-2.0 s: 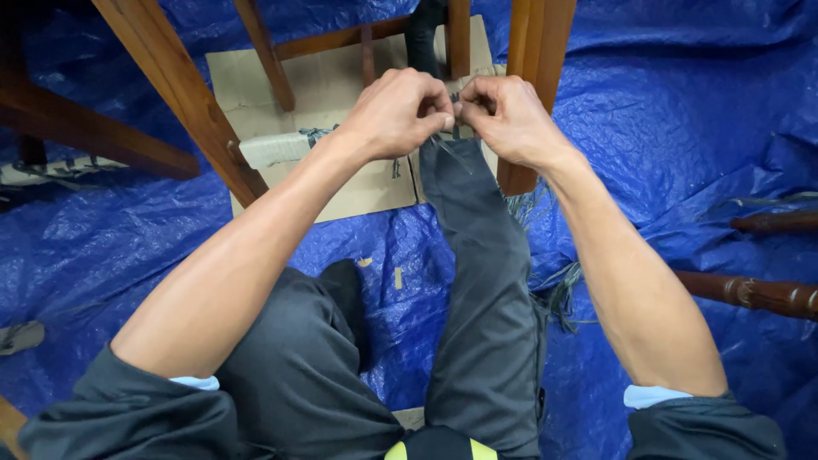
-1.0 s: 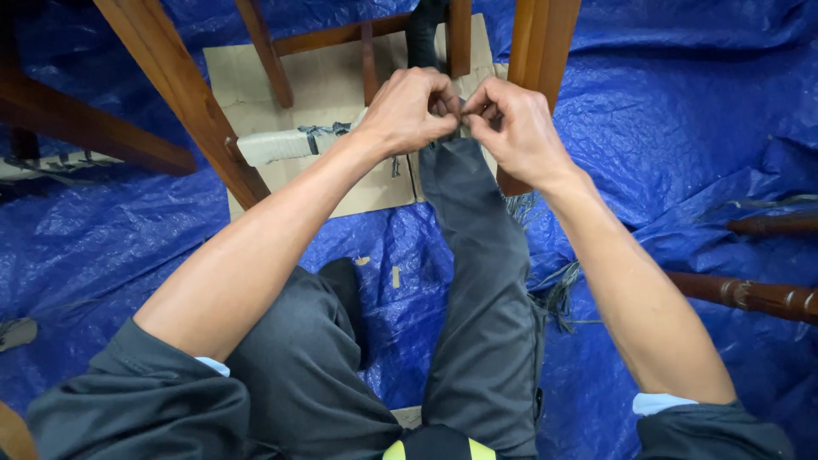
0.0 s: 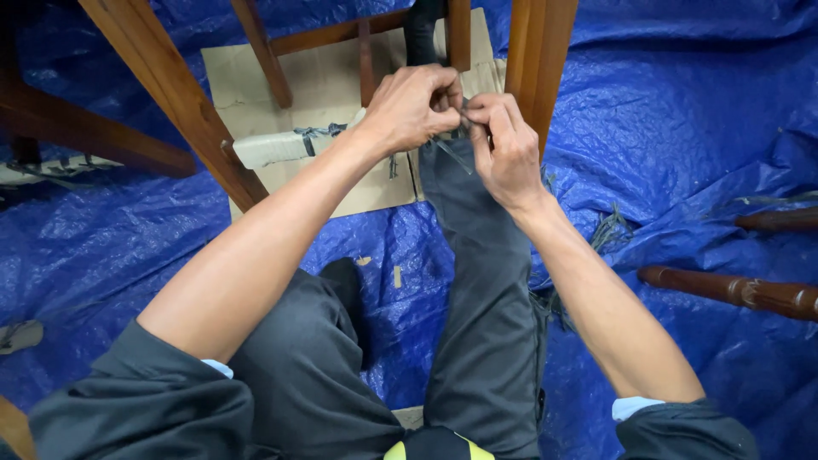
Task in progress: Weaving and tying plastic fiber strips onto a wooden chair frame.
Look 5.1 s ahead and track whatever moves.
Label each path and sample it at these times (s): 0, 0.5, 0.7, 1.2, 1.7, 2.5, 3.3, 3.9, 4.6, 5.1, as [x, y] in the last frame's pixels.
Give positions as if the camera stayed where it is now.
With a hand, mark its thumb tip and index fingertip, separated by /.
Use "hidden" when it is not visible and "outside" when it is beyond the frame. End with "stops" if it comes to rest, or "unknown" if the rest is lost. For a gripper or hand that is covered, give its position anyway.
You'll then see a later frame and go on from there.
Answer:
gray plastic fiber strip: [461, 115] [462, 113] [461, 122] [454, 99] stops
gray plastic fiber strip: hidden hidden hidden hidden [519, 244] [621, 214] [280, 137] [269, 131] [264, 104] [257, 108]
left hand: [454, 116]/[449, 104] [453, 112]/[449, 105] [452, 110]/[453, 102] [452, 83]/[461, 72] [395, 90]/[410, 78] [327, 84]/[332, 69] [261, 127]/[265, 106] [257, 106]/[252, 97] [246, 108]/[249, 103] [251, 109]/[250, 97]
right hand: [472, 120]/[475, 115] [474, 137]/[477, 135] [483, 161]/[487, 152] [561, 289]/[564, 285] [516, 245]/[523, 251] [584, 236]/[578, 238] [294, 147]/[292, 146] [280, 154]/[277, 155] [264, 43]/[265, 61] [267, 63]/[265, 77]

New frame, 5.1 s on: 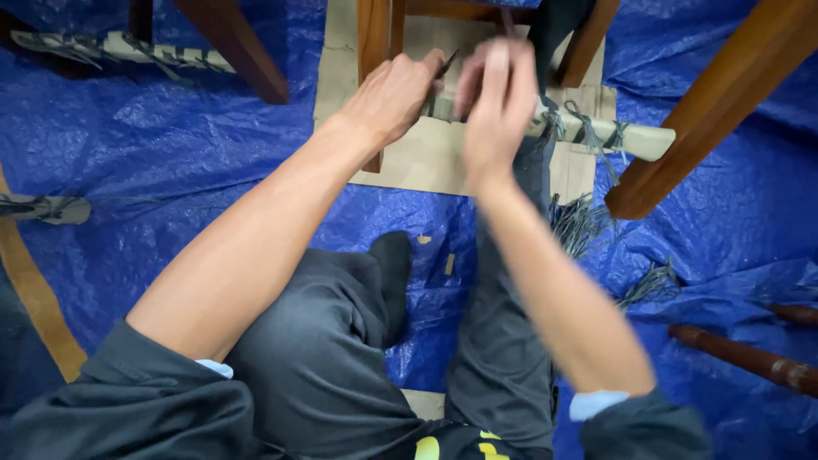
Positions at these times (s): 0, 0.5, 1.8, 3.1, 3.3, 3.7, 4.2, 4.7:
gray plastic fiber strip: [436, 84] [426, 89] [435, 102] [437, 87] [438, 83] [434, 101] [441, 92] [434, 94]
left hand: [430, 83]/[433, 70] [433, 75]/[423, 64] [426, 105]/[416, 107] [412, 61]/[419, 51] [423, 103]/[430, 72] [413, 90]/[433, 84] [404, 105]/[415, 107] [393, 132]/[408, 137]
right hand: [488, 50]/[471, 61] [417, 120]/[407, 123] [441, 98]/[443, 88] [436, 82]/[442, 99] [442, 89]/[453, 98] [457, 100]/[449, 87] [460, 63]/[469, 61] [453, 59]/[462, 55]

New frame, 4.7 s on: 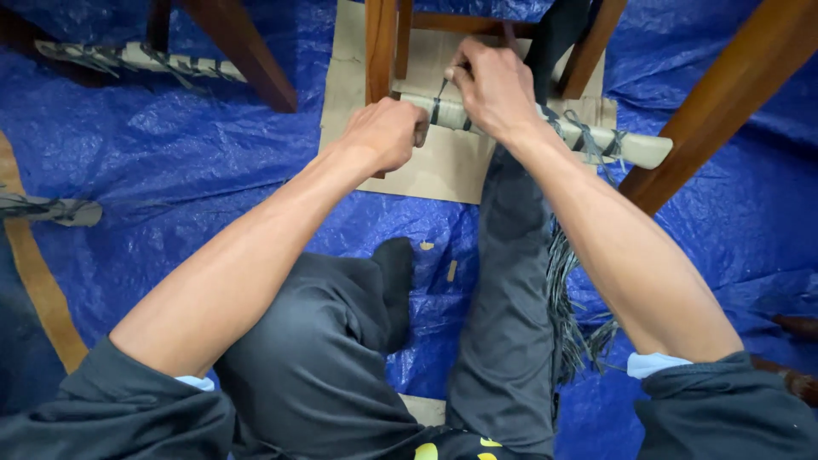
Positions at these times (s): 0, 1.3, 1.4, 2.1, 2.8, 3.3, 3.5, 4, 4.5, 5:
gray plastic fiber strip: [436, 103] [415, 125] stops
gray plastic fiber strip: hidden hidden hidden [551, 279] [607, 298] [562, 176] [591, 149] [607, 167] [652, 143] [625, 138]
left hand: [397, 139]/[411, 144] [407, 131]/[400, 124] [405, 131]/[400, 124] [408, 129]/[402, 123] [436, 119]/[430, 115] [591, 138]/[576, 132] [609, 143]/[580, 143] [630, 141]/[617, 136] [619, 172]/[628, 164] [622, 152]/[614, 133]
right hand: [453, 69]/[462, 65] [571, 302]/[570, 299] [571, 304]/[572, 303] [540, 280]/[546, 289] [590, 296]/[577, 288] [560, 198]/[551, 188] [570, 184]/[563, 176] [591, 209]/[572, 211] [690, 112]/[662, 125] [616, 200]/[603, 189]

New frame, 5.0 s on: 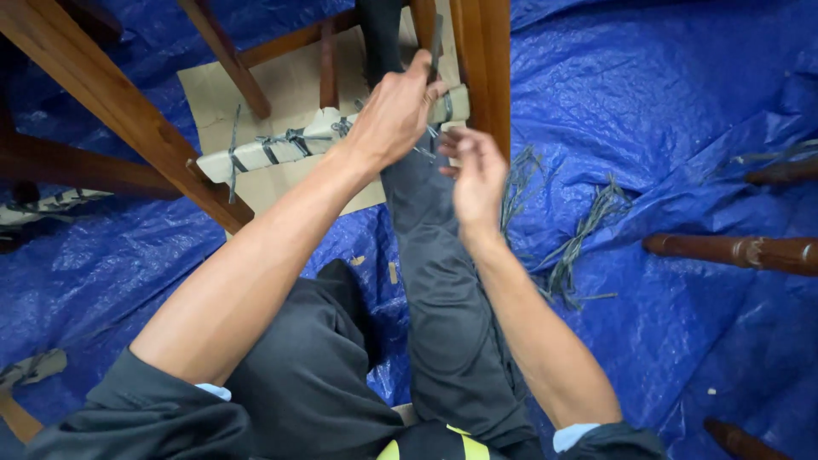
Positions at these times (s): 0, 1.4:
gray plastic fiber strip: [437, 70] [473, 95]
left hand: [441, 86]/[426, 71] [450, 109]/[445, 93]
right hand: [470, 135]/[456, 129] [460, 88]/[464, 95]

